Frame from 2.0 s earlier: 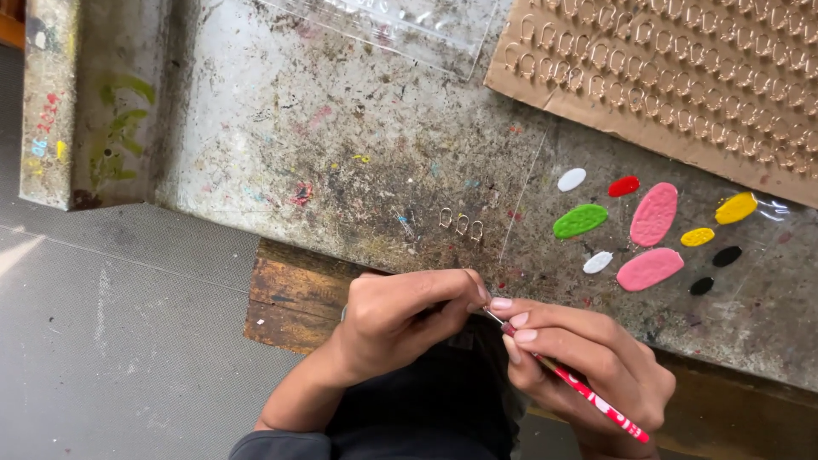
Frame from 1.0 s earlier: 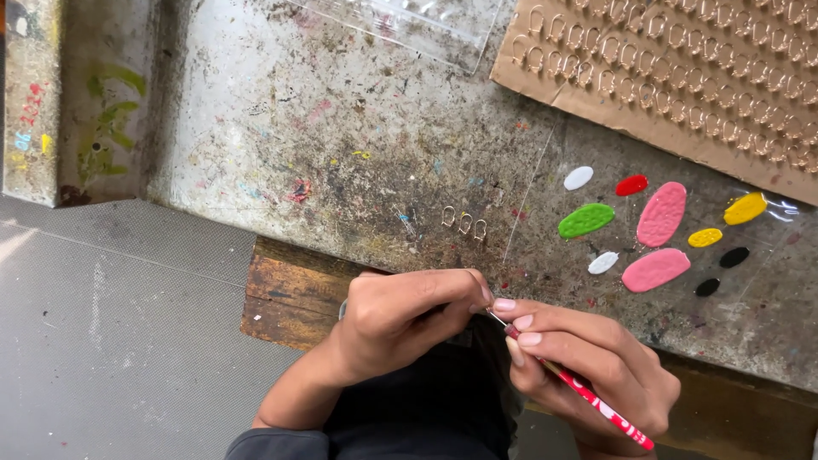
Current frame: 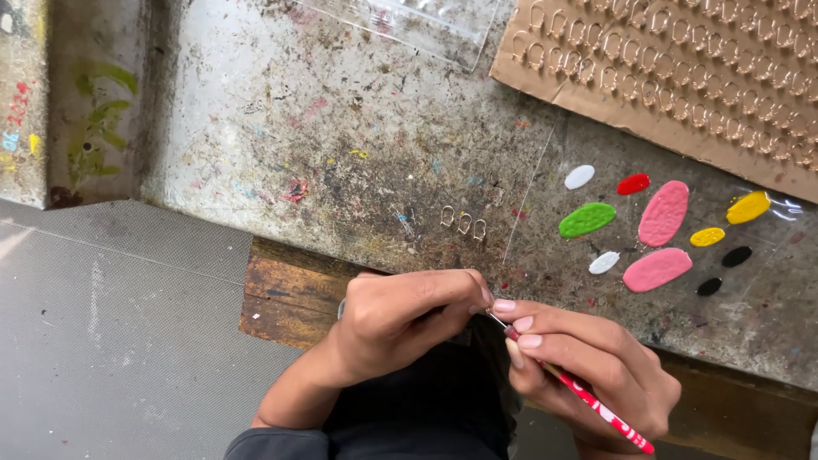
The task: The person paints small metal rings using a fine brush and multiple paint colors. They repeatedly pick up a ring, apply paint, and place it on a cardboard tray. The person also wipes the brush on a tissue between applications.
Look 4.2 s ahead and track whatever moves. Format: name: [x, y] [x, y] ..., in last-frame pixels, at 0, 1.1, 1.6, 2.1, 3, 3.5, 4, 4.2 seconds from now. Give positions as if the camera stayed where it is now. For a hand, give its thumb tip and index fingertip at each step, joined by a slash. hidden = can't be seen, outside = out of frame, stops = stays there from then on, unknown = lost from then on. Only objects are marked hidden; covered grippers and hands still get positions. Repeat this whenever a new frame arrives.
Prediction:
red fine paintbrush: [570, 382] [570, 381] [578, 392] [638, 420] outside outside outside outside
left hand: [470, 303]/[475, 298] [470, 302]/[476, 299] [468, 304]/[478, 299] [475, 299]/[478, 304] [467, 284]/[472, 300] [481, 292]/[482, 299] stops
right hand: [511, 344]/[523, 344] [509, 344]/[525, 344] [515, 348]/[535, 349] [596, 379]/[619, 390] outside outside outside outside

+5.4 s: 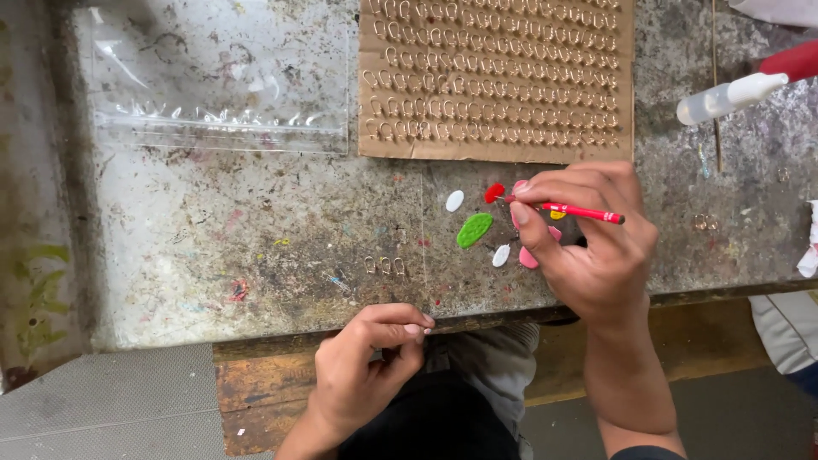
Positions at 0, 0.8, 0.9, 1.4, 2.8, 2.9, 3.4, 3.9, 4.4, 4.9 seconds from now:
red fine paintbrush: [562, 208] [548, 317] [524, 342] [505, 348] stops
right hand: [516, 201]/[527, 194] [499, 303]/[508, 303] [466, 327]/[480, 329] [452, 331]/[461, 330] [449, 332]/[455, 331] [449, 332]/[456, 332] [448, 333]/[455, 333] [448, 333]/[456, 333] [448, 335]/[458, 336] [453, 335]/[466, 331]

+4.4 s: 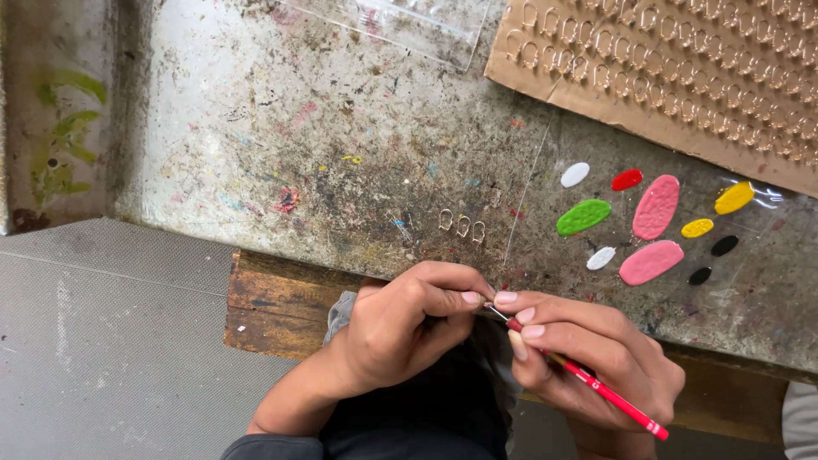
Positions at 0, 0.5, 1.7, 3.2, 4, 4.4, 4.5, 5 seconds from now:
red fine paintbrush: [578, 372] [586, 373] [593, 419] [745, 379] [743, 378] [747, 382] stops
small gold metal ring: [488, 304] [488, 304] [488, 322] outside outside outside stops
left hand: [470, 313]/[461, 304] [470, 312]/[465, 304] [476, 312]/[481, 313] outside outside outside outside outside
right hand: [518, 333]/[528, 338] [525, 336]/[541, 337] [539, 379]/[552, 381] [751, 358]/[752, 376] [732, 351]/[753, 371] stops

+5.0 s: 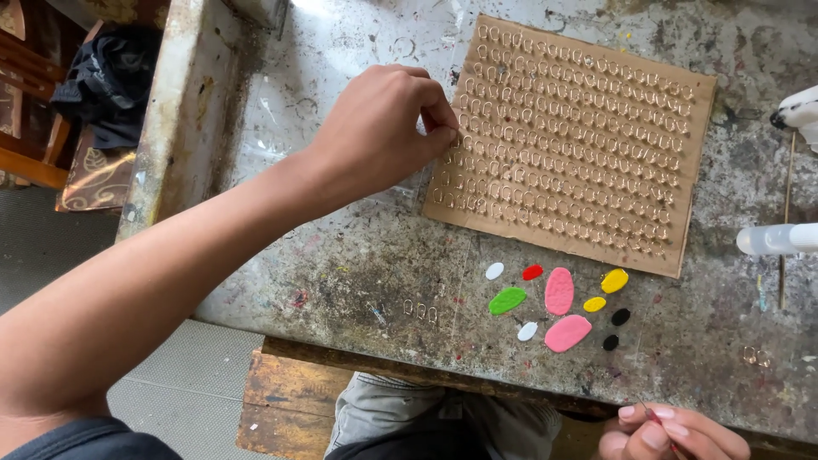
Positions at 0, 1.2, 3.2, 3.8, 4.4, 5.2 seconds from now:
red fine paintbrush: [665, 434] [715, 458] hidden outside outside [702, 398]
small gold metal ring: [408, 307] [408, 307] [408, 304] [441, 392] [446, 398] [442, 385]
left hand: [446, 131]/[450, 136] [321, 37]/outside [409, 307]/[411, 307] [433, 397]/[439, 381] [446, 390]/[444, 391] [440, 383]/[433, 381]
right hand: [650, 406]/[660, 422] outside/[726, 429] outside outside outside [656, 366]/[665, 367]

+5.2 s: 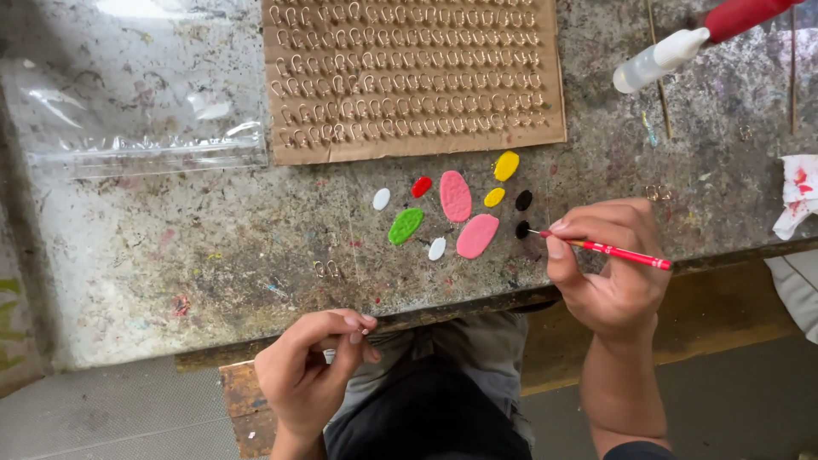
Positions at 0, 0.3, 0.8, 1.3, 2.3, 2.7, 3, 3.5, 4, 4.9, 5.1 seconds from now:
red fine paintbrush: [601, 248] [589, 247] [550, 308] [435, 343] [428, 345] [429, 346] [427, 346] [426, 347] [425, 348] [598, 245] [587, 244]
small gold metal ring: [366, 331] [364, 329] [352, 328] [347, 328] [348, 324] [347, 325] [346, 325] [344, 325] [344, 326] [349, 322] [350, 322]
left hand: [358, 330]/[349, 331] [358, 325]/[351, 334] [347, 321]/[346, 324] [344, 322]/[346, 322] [346, 319]/[348, 321] [344, 318]/[346, 320] stops
right hand: [555, 234]/[563, 231] [545, 231]/[551, 231] [493, 300]/[500, 291] [384, 332]/[394, 332] [380, 335]/[386, 332] [380, 336]/[386, 333] [380, 336]/[386, 333] [378, 338]/[386, 335] [378, 339]/[385, 335] [545, 226]/[557, 230] [534, 227]/[545, 231]

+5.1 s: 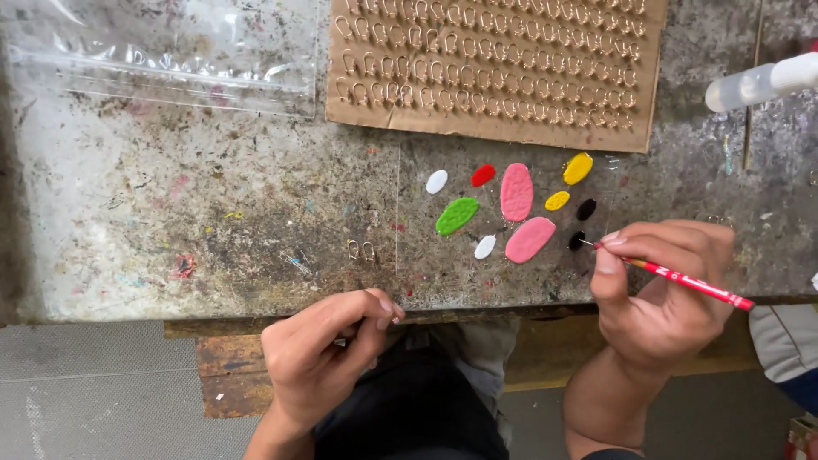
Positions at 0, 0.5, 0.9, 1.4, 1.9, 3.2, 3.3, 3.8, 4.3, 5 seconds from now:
red fine paintbrush: [667, 273] [653, 341] [487, 364] [479, 360] [479, 360] [479, 363] [479, 362] [477, 361] [485, 367] [805, 350]
right hand: [608, 244]/[617, 249] [576, 324]/[593, 306] [428, 334]/[438, 341] [424, 337]/[434, 335] [423, 339]/[433, 337] [424, 342]/[437, 341] [424, 340]/[437, 340] [422, 339]/[434, 337] [431, 347]/[446, 342] [797, 309]/[801, 321]

